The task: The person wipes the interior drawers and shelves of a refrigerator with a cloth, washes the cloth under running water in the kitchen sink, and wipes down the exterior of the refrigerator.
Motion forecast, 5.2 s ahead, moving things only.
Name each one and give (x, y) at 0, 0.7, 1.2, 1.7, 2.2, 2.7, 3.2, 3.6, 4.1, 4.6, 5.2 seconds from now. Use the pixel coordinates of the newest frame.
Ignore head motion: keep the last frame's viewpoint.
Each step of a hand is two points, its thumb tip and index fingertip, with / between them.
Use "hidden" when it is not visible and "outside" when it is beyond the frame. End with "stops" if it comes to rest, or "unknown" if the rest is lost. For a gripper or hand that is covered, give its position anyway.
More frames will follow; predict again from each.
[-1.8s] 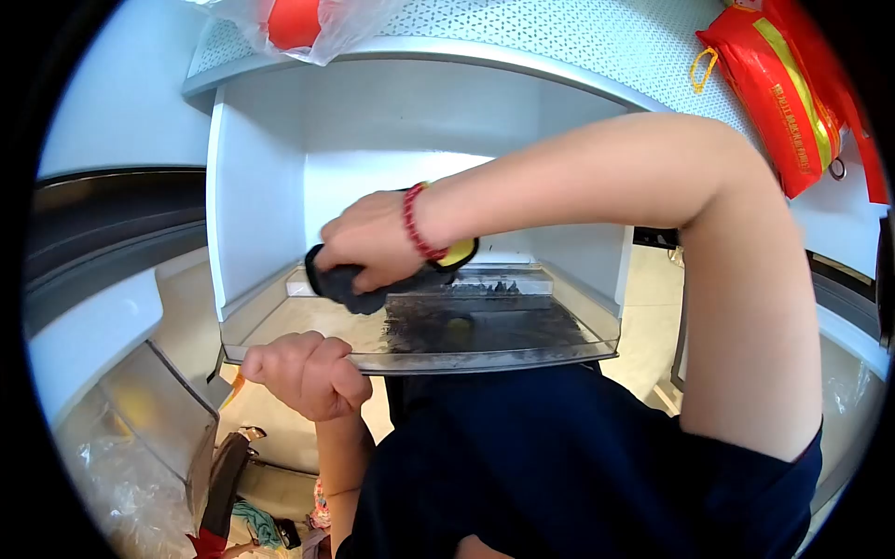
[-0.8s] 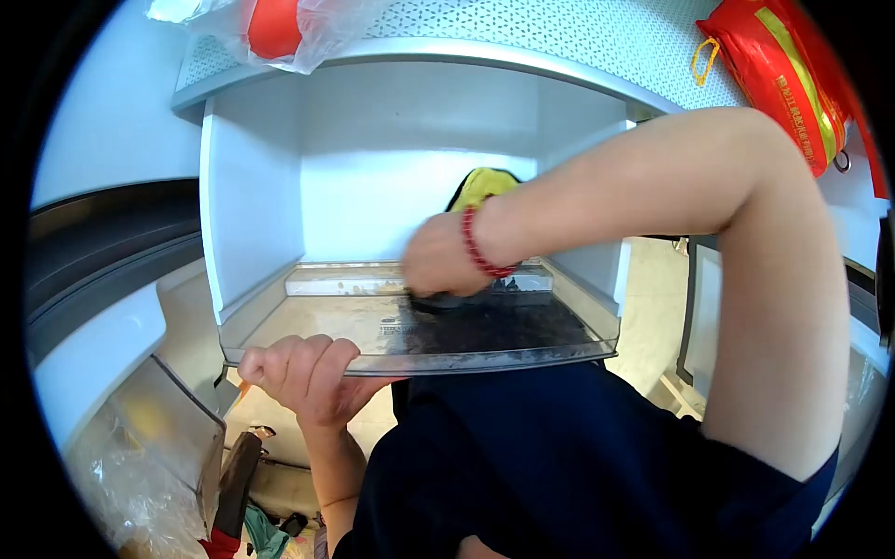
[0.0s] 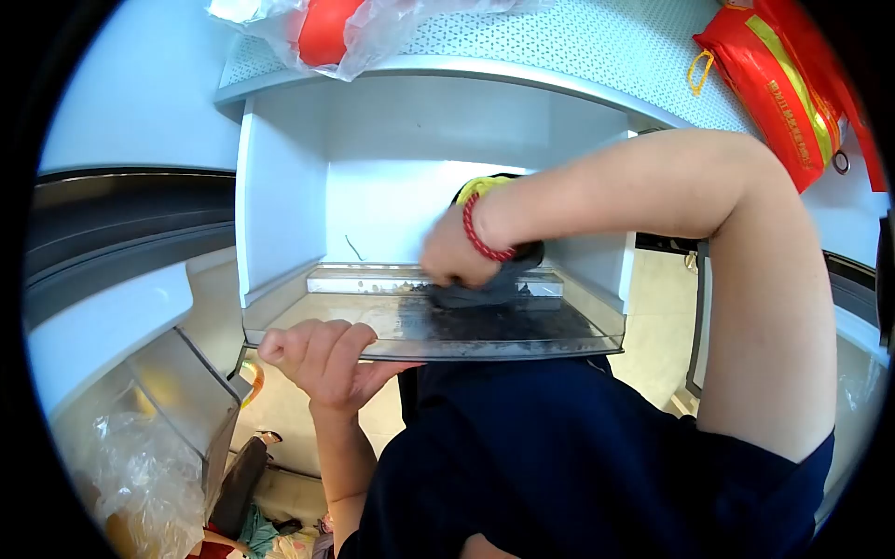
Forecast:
gray and yellow cleaning cloth: (485, 259) (414, 224) (492, 239) (534, 253) (621, 363) (644, 366) (626, 360) (623, 382) (630, 381) (626, 377) (613, 370)
white fridge drawer with clear front: (434, 224) (420, 236) (425, 241) (410, 247) (443, 258) (492, 261) (502, 258) (501, 247) (494, 272) (486, 276) (481, 284)
left hand: (424, 355)/(362, 336) (423, 358)/(363, 339) (422, 364)/(362, 342) (418, 367)/(359, 345) (420, 357)/(368, 353) (419, 345)/(377, 345) (411, 340)/(371, 340) (400, 334)/(358, 331) (410, 339)/(364, 337) stops
right hand: (462, 273)/(455, 272) (400, 192)/(385, 179) (536, 252)/(473, 224) (540, 285)/(537, 261) (644, 394)/(636, 342) (668, 364)/(654, 354) (642, 375)/(649, 358) (639, 381)/(649, 360) (651, 377)/(658, 355) (647, 376)/(643, 362) (639, 359)/(638, 356)

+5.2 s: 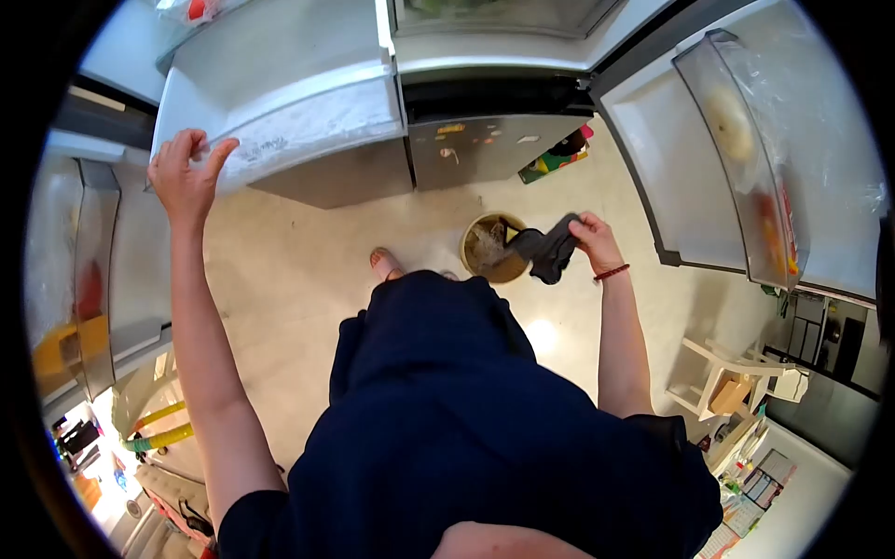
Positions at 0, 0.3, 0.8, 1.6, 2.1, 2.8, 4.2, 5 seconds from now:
gray and yellow cleaning cloth: (547, 249) (533, 225) (526, 233) (546, 23) (204, 11) (299, 69) (262, 61) (211, 110)
white fridge drawer with clear front: (280, 91) (280, 96) (281, 91) (240, 71) (227, 70) (228, 61) (227, 63) (243, 61)
right hand: (572, 225)/(571, 225) (564, 225)/(568, 228) (564, 227)/(569, 232) outside outside (287, 97)/(296, 42) (246, 59)/(253, 46) (193, 105)/(207, 111)

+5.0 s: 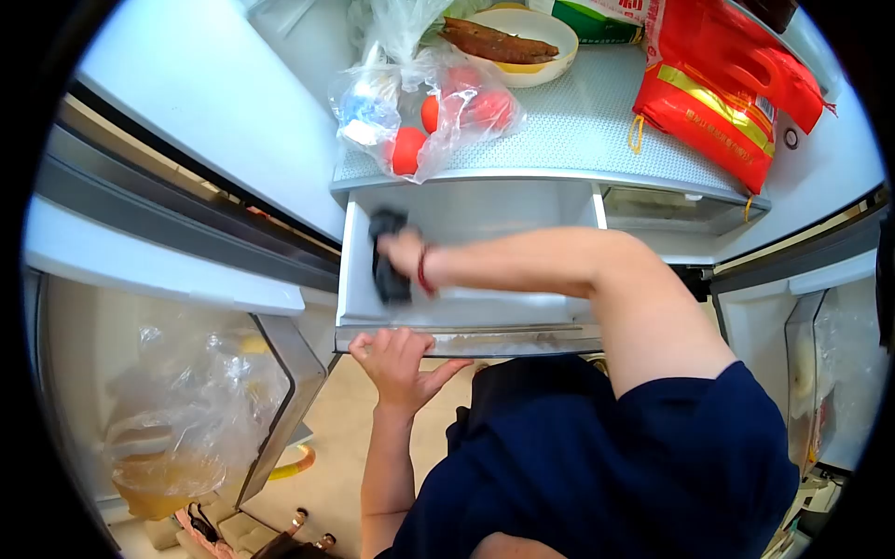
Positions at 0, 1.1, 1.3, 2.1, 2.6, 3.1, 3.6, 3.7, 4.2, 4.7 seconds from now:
gray and yellow cleaning cloth: (390, 256) (471, 194) (521, 203) (425, 210) (433, 323) (469, 294) (404, 328) (421, 329) (514, 326) (566, 314)
white fridge drawer with clear front: (473, 268) (433, 283) (442, 280) (463, 270) (446, 280) (419, 323) (431, 331) (432, 330) (440, 309) (462, 288)
left hand: (467, 357)/(428, 349) (460, 360)/(416, 350) (459, 360)/(416, 349) (461, 359)/(424, 343) (462, 358)/(417, 322) (436, 366)/(361, 350) (421, 351)/(337, 335) (419, 352)/(337, 336) (420, 350)/(340, 332) (426, 345)/(347, 327)
right hand: (373, 247)/(382, 250) (465, 185)/(455, 171) (527, 213)/(519, 192) (417, 241)/(414, 214) (399, 327)/(402, 336) (432, 267)/(439, 285) (363, 327)/(379, 335) (383, 330)/(401, 336) (493, 339)/(509, 336) (556, 332)/(574, 317)

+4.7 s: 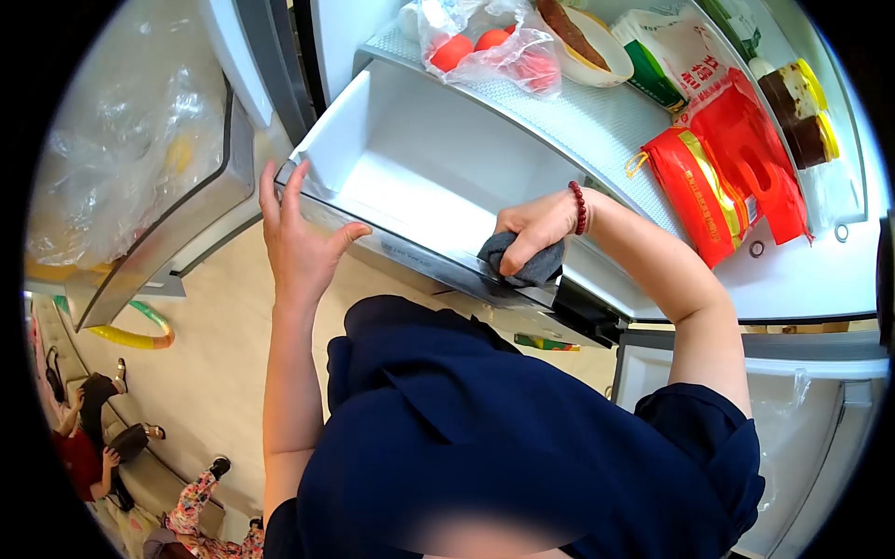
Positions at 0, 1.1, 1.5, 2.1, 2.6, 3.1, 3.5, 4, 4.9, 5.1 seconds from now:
gray and yellow cleaning cloth: (520, 259) (288, 274) (374, 251) (390, 259) (408, 268) (297, 201) (309, 231) (430, 287) (466, 311) (411, 299)
white fridge drawer with clear front: (436, 184) (396, 204) (392, 206) (390, 206) (388, 212) (385, 212) (387, 213) (388, 211) (384, 207) (391, 199)
left hand: (367, 226)/(303, 163) (278, 269)/(278, 248) (381, 263)/(346, 236) (388, 265)/(364, 245) (410, 275)/(384, 256) (296, 203)/(297, 198) (304, 222)/(309, 217) (417, 273)/(417, 260) (466, 307)/(475, 296) (404, 291)/(410, 278)
right hand: (505, 269)/(524, 267) (414, 262)/(424, 227) (417, 253)/(436, 245) (410, 242)/(430, 242) (411, 242)/(428, 243) (408, 241)/(425, 245) (412, 240)/(427, 243) (410, 239)/(428, 242) (402, 232)/(429, 238) (400, 224)/(423, 234)

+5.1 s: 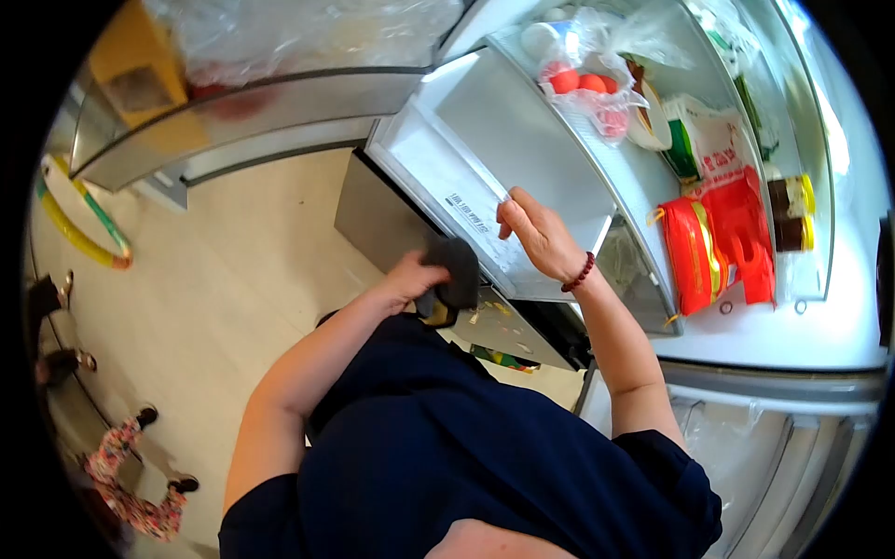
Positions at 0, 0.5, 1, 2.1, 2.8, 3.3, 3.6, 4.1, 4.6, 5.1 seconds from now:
gray and yellow cleaning cloth: (449, 278) (481, 228) (513, 294) (532, 294) (504, 253) (507, 278) (621, 270) (517, 191) (530, 235) (514, 218)
white fridge drawer with clear front: (492, 179) (515, 174) (525, 179) (523, 190) (513, 187) (532, 203) (532, 203) (516, 193) (506, 196) (506, 205)
left hand: (447, 268)/(451, 259) (488, 242)/(476, 216) (499, 301)/(521, 287) (529, 302)/(526, 280) (509, 264)/(497, 245) (529, 289)/(522, 250) (612, 331)/(610, 256) (515, 222)/(503, 183) (509, 222)/(498, 179) (514, 228)/(529, 151)
right hand: (507, 203)/(506, 219) (568, 257)/(556, 271) (572, 258)/(559, 274) (571, 260)/(559, 272) (568, 256)/(556, 270) (580, 309)/(602, 263) (601, 281)/(630, 233) (511, 186)/(492, 163) (525, 232)/(507, 229) (511, 188)/(476, 170)

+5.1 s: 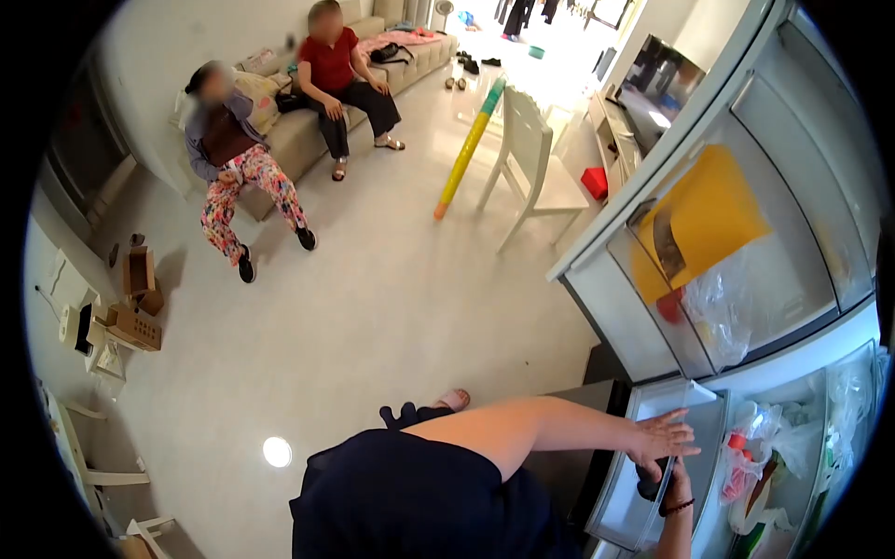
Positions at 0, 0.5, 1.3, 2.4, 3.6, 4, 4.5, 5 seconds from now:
gray and yellow cleaning cloth: (654, 478) (661, 476) (647, 527) (652, 505) (672, 412) (672, 402) (672, 401) (661, 472)
right hand: (673, 460)/(666, 441) (683, 456)/(671, 450) (653, 525)/(652, 519) (660, 485)/(658, 486) (686, 430)/(682, 420) (688, 407)/(680, 398) (688, 409)/(677, 400) (682, 439)/(669, 431)

